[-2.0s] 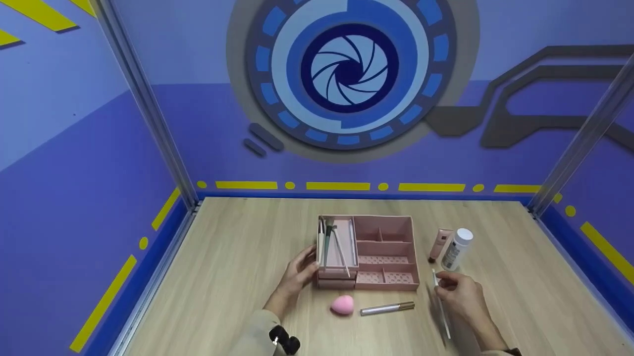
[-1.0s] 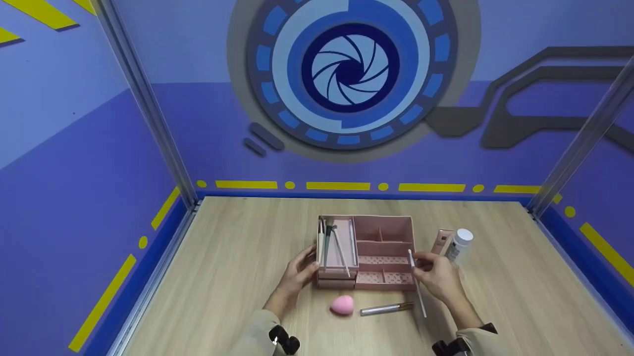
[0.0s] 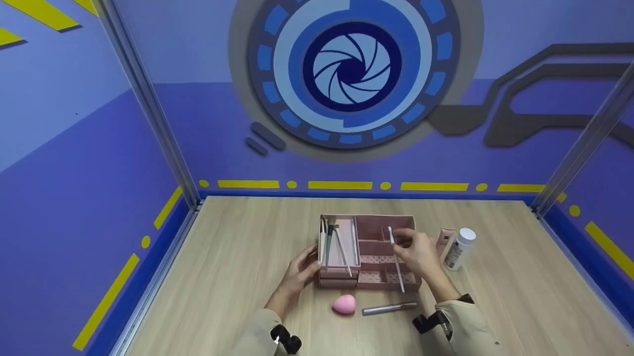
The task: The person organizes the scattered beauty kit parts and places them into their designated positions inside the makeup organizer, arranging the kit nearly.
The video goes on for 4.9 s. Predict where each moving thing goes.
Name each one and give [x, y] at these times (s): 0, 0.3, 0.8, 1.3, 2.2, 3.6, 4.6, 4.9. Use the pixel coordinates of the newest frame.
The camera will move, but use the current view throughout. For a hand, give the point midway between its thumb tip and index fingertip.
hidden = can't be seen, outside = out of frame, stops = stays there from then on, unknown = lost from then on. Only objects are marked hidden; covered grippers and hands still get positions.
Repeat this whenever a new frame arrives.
thin white makeup brush: [396, 259] [392, 256] [380, 248] [364, 242] [348, 241] [342, 243] stops
right hand: [397, 243] [393, 240] [379, 232] [365, 225] [357, 219] [373, 229] [381, 251] [385, 257]

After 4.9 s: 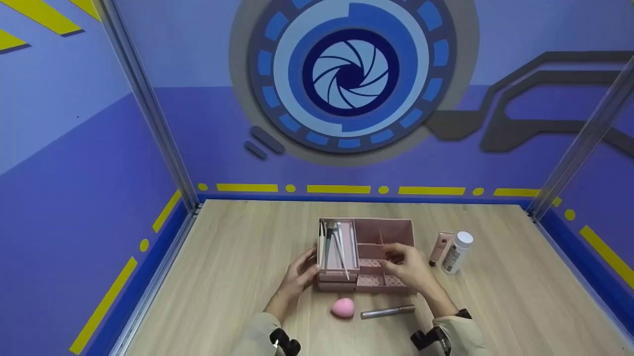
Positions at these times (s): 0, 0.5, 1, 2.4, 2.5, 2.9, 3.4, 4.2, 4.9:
slim silver cosmetic tube with gold cap: [387, 311] [387, 311] [387, 311] [387, 318] [389, 318] [389, 318] [390, 314] [393, 299] [393, 279]
right hand: [383, 260] [388, 274] [391, 291] [390, 315] [391, 318] [393, 321] [393, 316] [398, 302] [396, 281]

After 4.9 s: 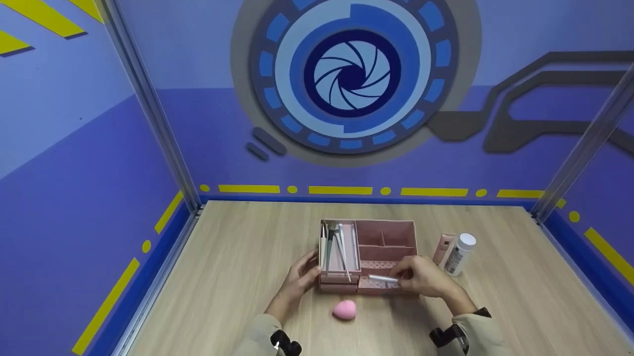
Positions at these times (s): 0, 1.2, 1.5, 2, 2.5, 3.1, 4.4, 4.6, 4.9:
slim silver cosmetic tube with gold cap: [395, 281] [391, 253] [390, 251] [384, 263] stops
right hand: [399, 283] [394, 257] [394, 255] [390, 252] [392, 251] [390, 257] [375, 281] [371, 285] [367, 291]

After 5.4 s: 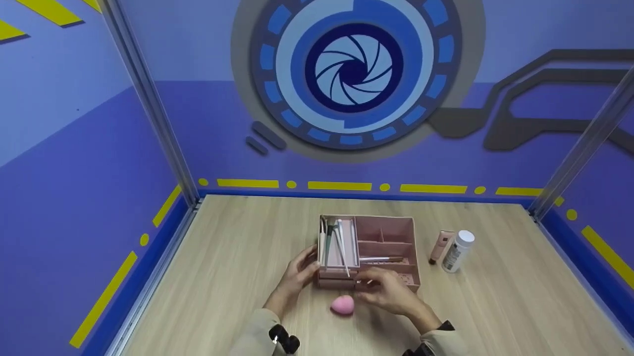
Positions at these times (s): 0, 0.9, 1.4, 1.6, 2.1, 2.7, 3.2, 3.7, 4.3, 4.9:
pink makeup sponge: [343, 305] [343, 305] [342, 306] [342, 306] [343, 303] [344, 302] [351, 300] [361, 294] [368, 286] [370, 276]
right hand: [359, 290] [347, 299] [342, 304] [342, 304] [343, 304] [346, 304] [353, 301] [363, 297] [370, 290] [372, 279]

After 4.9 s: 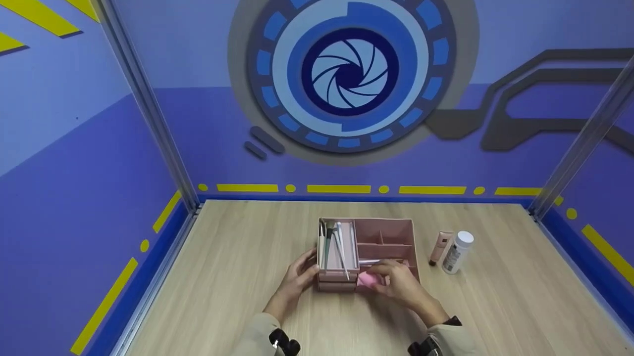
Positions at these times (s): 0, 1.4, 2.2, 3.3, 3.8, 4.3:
right hand: [372, 281] [377, 276] [392, 268] [430, 246] [440, 241] [444, 237]

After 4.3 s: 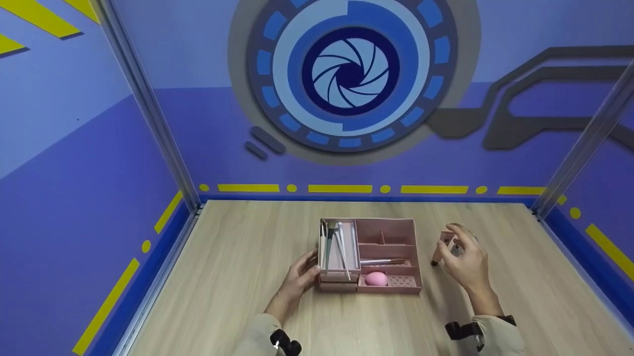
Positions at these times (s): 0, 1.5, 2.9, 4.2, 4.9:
pink cream tube with dark cap: [442, 247] [438, 248] [434, 244] [416, 228] [403, 225]
right hand: [446, 237] [438, 241] [440, 237] [427, 220] [414, 217]

